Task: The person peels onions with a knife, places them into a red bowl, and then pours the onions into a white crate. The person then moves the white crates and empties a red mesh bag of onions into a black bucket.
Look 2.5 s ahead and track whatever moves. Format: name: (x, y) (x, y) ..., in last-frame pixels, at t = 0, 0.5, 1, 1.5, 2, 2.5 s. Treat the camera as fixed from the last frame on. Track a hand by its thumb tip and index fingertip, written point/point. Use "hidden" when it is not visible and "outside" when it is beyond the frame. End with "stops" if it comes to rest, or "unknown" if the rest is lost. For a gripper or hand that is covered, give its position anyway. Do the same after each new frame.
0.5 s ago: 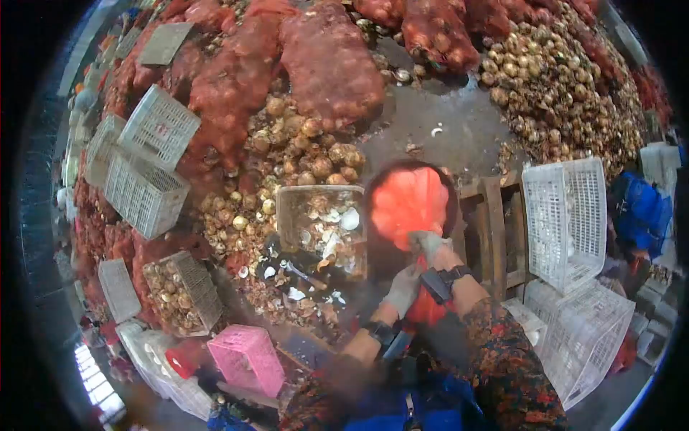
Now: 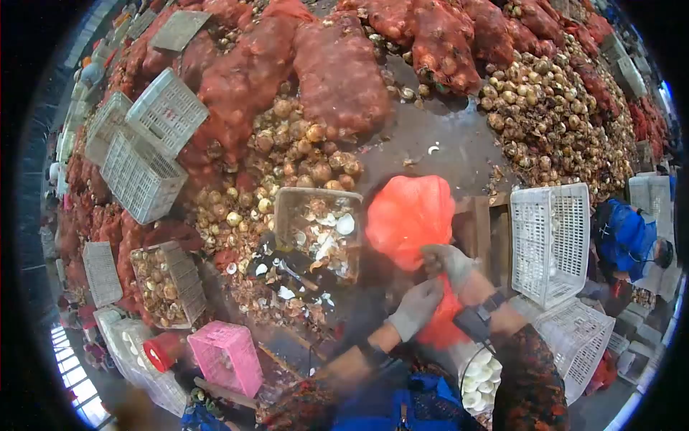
red mesh bag of peeled onions: (411, 224) (425, 246) (438, 252) (434, 257) (442, 261) (442, 267)
left hand: (442, 288)/(442, 292) (473, 353)/(469, 349) (438, 331)/(438, 330) (386, 199)/(382, 196) (375, 203)/(379, 199) (404, 199)/(411, 211)
right hand: (425, 248)/(424, 252) (461, 303)/(464, 312) (458, 320)/(452, 317) (455, 334)/(452, 331) (458, 350)/(452, 333) (452, 355)/(447, 344)

